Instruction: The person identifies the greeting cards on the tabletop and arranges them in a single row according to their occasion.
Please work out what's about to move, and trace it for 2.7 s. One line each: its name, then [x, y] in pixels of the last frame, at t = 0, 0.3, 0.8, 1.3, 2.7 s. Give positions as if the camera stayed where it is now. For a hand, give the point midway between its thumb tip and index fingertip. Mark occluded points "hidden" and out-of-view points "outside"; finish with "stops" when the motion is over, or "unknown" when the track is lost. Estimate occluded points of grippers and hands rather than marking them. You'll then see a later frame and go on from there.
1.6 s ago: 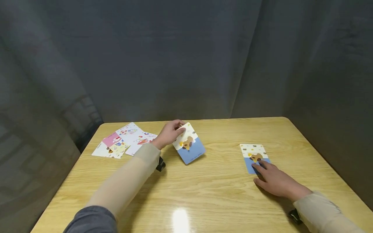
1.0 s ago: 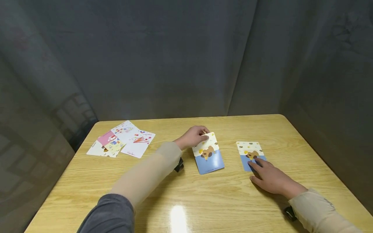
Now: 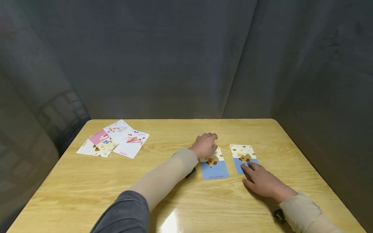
blue and cream dog card: [213, 162] [215, 161] [218, 160] [224, 158] [224, 158]
left hand: [220, 144] [223, 167] [227, 171] [232, 168] [160, 142]

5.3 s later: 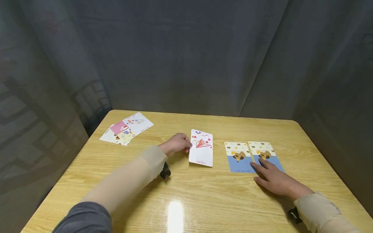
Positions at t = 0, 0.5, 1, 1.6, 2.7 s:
white paper airplane card: [201, 148] [210, 154] [212, 155] stops
left hand: [192, 147] [202, 155] [205, 157] [206, 158] [133, 124]

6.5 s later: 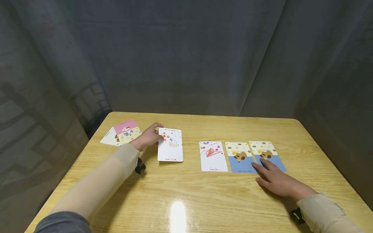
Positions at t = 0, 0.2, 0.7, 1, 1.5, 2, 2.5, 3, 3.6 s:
white card with colorful doodles: [170, 144] [174, 148] [184, 153] [184, 155] stops
left hand: [164, 133] [169, 137] [177, 143] [179, 145] [181, 147] [181, 148] [157, 133] [125, 126] [130, 134]

